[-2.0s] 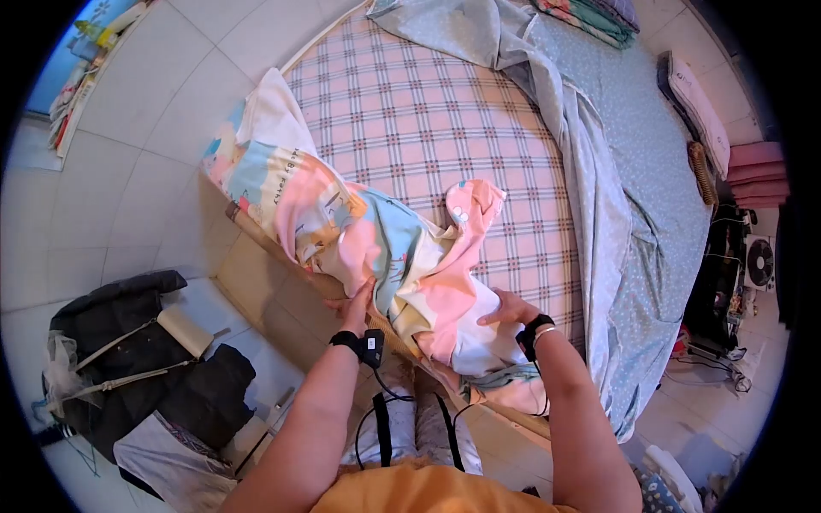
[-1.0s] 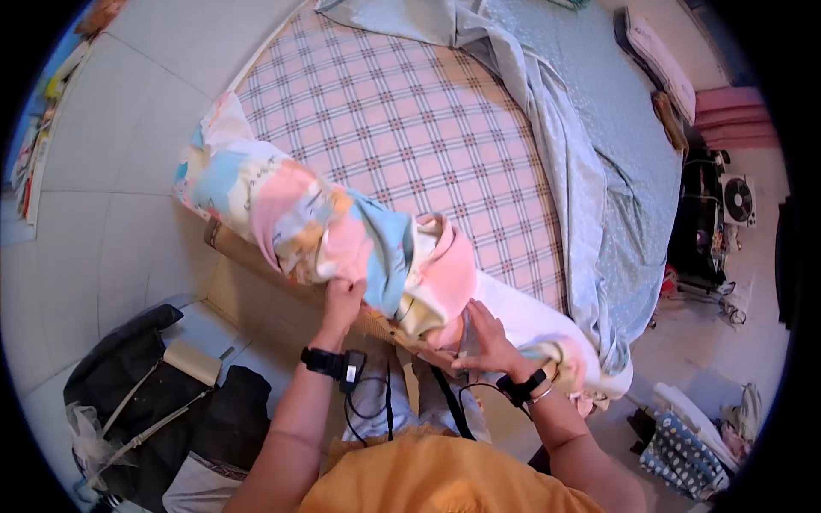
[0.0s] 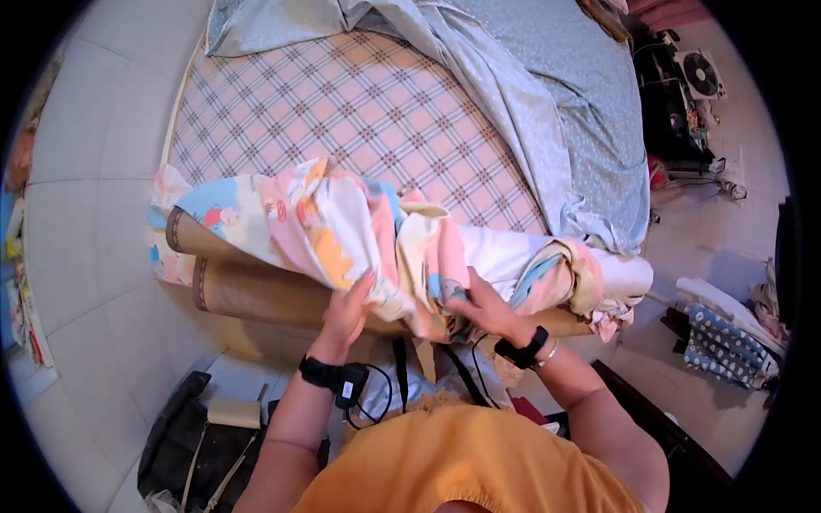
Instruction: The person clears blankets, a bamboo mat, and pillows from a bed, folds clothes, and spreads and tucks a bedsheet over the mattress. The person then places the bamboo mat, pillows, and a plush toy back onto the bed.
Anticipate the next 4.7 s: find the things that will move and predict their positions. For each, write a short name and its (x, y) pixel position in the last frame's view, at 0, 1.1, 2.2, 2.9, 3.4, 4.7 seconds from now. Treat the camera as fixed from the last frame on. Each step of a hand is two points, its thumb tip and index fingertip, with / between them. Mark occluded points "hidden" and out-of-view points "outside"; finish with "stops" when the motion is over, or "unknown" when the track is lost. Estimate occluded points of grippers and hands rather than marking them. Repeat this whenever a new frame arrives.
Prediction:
pastel cartoon-print bedsheet: (385, 244) (406, 180) (418, 213) (387, 244) (423, 252) (446, 245)
tan bamboo mat: (301, 292) (355, 281) (351, 308) (433, 141) (455, 145) (484, 143)
left hand: (366, 267)/(370, 256) (398, 291)/(400, 274) (339, 343)/(347, 330) (436, 223)/(430, 200) (432, 215)/(433, 209) (436, 244)/(436, 243)
right hand: (453, 297)/(462, 282) (480, 147)/(475, 131) (481, 322)/(478, 300) (544, 157)/(544, 141) (597, 260)/(620, 260) (650, 187)/(649, 175)

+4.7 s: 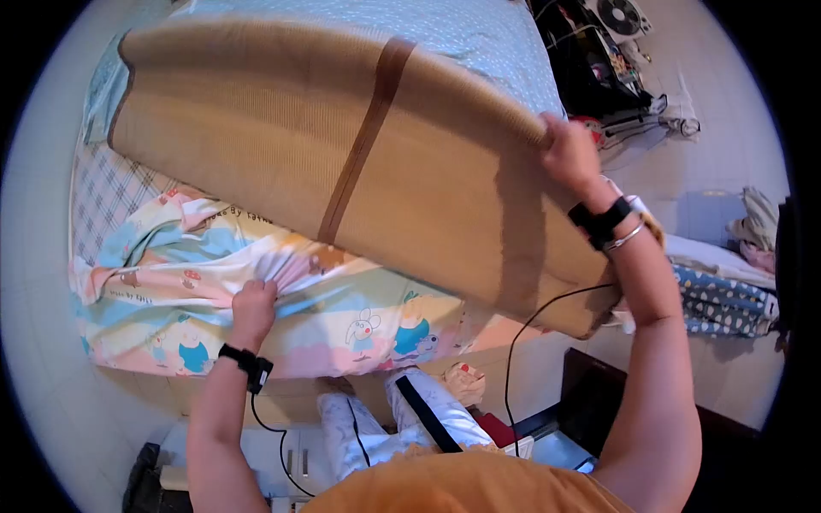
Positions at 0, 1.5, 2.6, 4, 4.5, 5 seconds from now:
pastel cartoon-print bedsheet: (282, 295) (322, 406) (186, 378) (131, 373) stops
tan bamboo mat: (359, 154) (356, 112) (356, 112) (278, 217) (275, 234) (314, 71)
left hand: (271, 297)/(271, 295) (267, 423)/(263, 417) (275, 443)/(266, 430) (221, 337)/(227, 330) (227, 336)/(234, 326) (183, 54)/(197, 44)
right hand: (545, 140)/(538, 124) (423, 433)/(426, 431) (492, 323)/(502, 305) (350, 177)/(356, 118) (368, 174)/(366, 169) outside

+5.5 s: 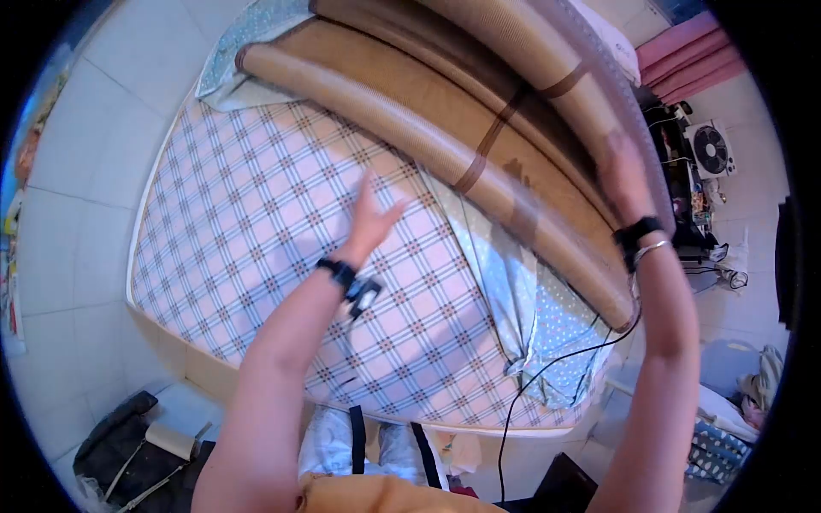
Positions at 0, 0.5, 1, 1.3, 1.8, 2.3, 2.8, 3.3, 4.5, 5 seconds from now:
tan bamboo mat: (500, 128) (480, 110) (514, 69) stops
light blue floral bedsheet: (526, 295) (526, 295) (526, 295) (433, 124) (404, 209) (394, 232) (351, 255) (319, 242) (192, 226) (235, 216)
left hand: (380, 216)/(341, 185) (320, 252)/(266, 236) (321, 254)/(268, 239) (320, 254)/(268, 237) (274, 246)/(270, 237) (220, 343)/(215, 328) (213, 240)/(210, 232) (175, 391)/(172, 393) (120, 328)/(120, 328) (135, 329)/(142, 332)
right hand: (595, 172)/(593, 158) (458, 145)/(436, 153) (464, 120)/(485, 114) (412, 176)/(426, 166) (304, 404)/(294, 389) (322, 460)/(316, 452) (325, 465)/(323, 458) (316, 457)/(318, 451) (146, 285)/(148, 275) (167, 343)/(167, 337)

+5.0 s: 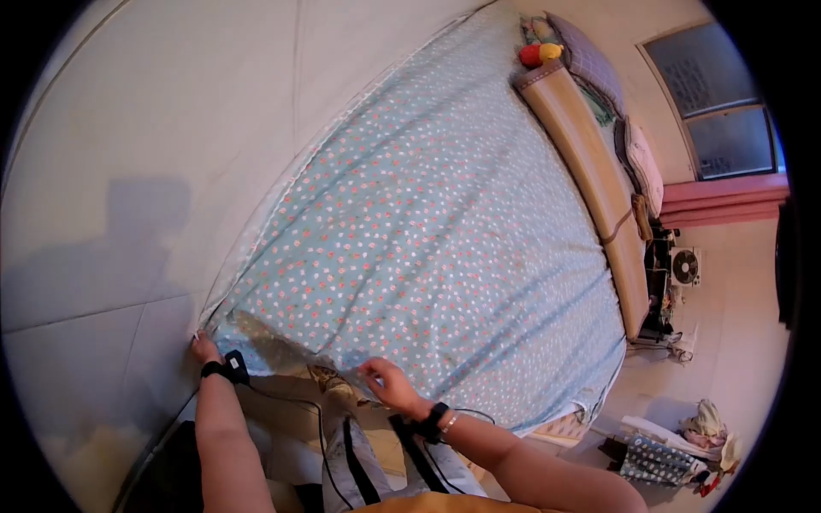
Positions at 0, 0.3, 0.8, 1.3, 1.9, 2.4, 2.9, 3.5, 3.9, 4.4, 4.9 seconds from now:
light blue floral bedsheet: (443, 244) (430, 253) (419, 251) (409, 257) (429, 244) (414, 277) (407, 269) (436, 220) (436, 220) (437, 189) (427, 194)
left hand: (197, 334)/(201, 339) (220, 320)/(226, 317) (202, 304)/(209, 306) (208, 307)/(217, 297) (253, 311)/(245, 298) (247, 336)/(233, 313) (212, 348)/(211, 346) (354, 220)/(323, 169) (354, 225)/(310, 175) stops
right hand: (373, 381)/(370, 373) (405, 381)/(401, 376) (274, 194)/(278, 191) (285, 205)/(275, 197) (286, 219)/(277, 205) (318, 211)/(296, 204) (289, 218)/(282, 198) (381, 391)/(350, 375) (420, 86)/(416, 81) (406, 57)/(404, 50) (401, 80)/(393, 75)

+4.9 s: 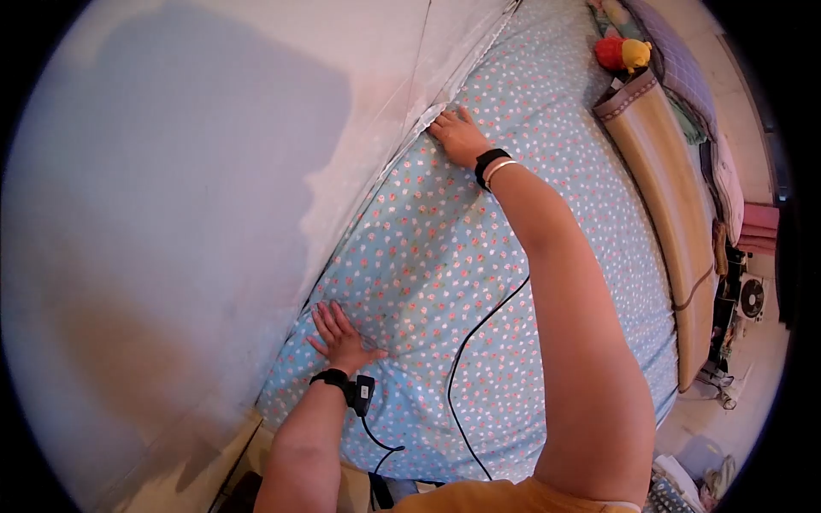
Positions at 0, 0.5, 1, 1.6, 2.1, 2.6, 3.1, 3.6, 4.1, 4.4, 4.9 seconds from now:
light blue floral bedsheet: (481, 276) (484, 278) (493, 257) (481, 328) (455, 360) (442, 366) (457, 361) (554, 426) (586, 427) (586, 418) (605, 418)
left hand: (383, 356)/(330, 305) (384, 356)/(329, 304) (382, 357)/(330, 306) (381, 357)/(328, 305) (283, 407)/(265, 397) (287, 406)/(283, 397) (259, 398)/(255, 397) (460, 478)/(466, 472) (528, 489)/(547, 477) (511, 476)/(535, 459) (514, 478)/(538, 461)
right hand: (440, 134)/(427, 126) (454, 140)/(447, 133) (392, 182)/(401, 156) (347, 276)/(341, 250) (291, 363)/(295, 339) (428, 476)/(433, 463) (435, 474)/(432, 469) (529, 489)/(538, 486) (556, 506)/(558, 506) (561, 497)/(561, 500) (619, 463)/(625, 463)

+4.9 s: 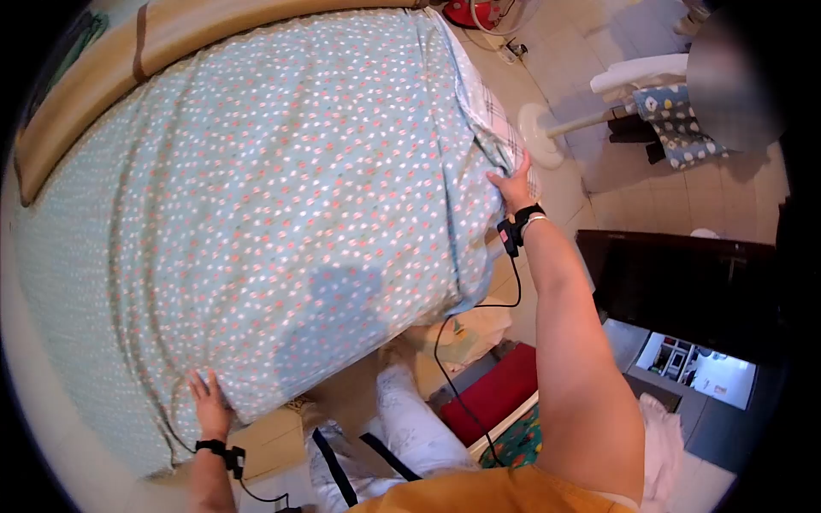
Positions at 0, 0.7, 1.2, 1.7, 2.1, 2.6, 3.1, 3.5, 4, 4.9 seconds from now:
light blue floral bedsheet: (289, 199) (310, 181) (221, 231) (248, 201) (308, 149) (364, 141) (381, 165) (439, 168) (463, 166) (408, 118)
left hand: (224, 408)/(209, 372) (232, 390)/(204, 366) (327, 385)/(312, 364) (364, 328)/(344, 311) (431, 244)/(406, 199) (475, 225)/(437, 211) (502, 255)/(504, 231) (544, 224)/(532, 233) (567, 210)/(563, 205) (563, 209)/(554, 207)
right hand: (497, 170)/(514, 155) (475, 206)/(477, 172) (461, 250)/(451, 226) (442, 241)/(440, 235) (454, 243)/(446, 243) (509, 126)/(498, 138) (518, 170)/(521, 183) (558, 186)/(543, 184) (561, 179)/(560, 177) (531, 133)/(530, 132)

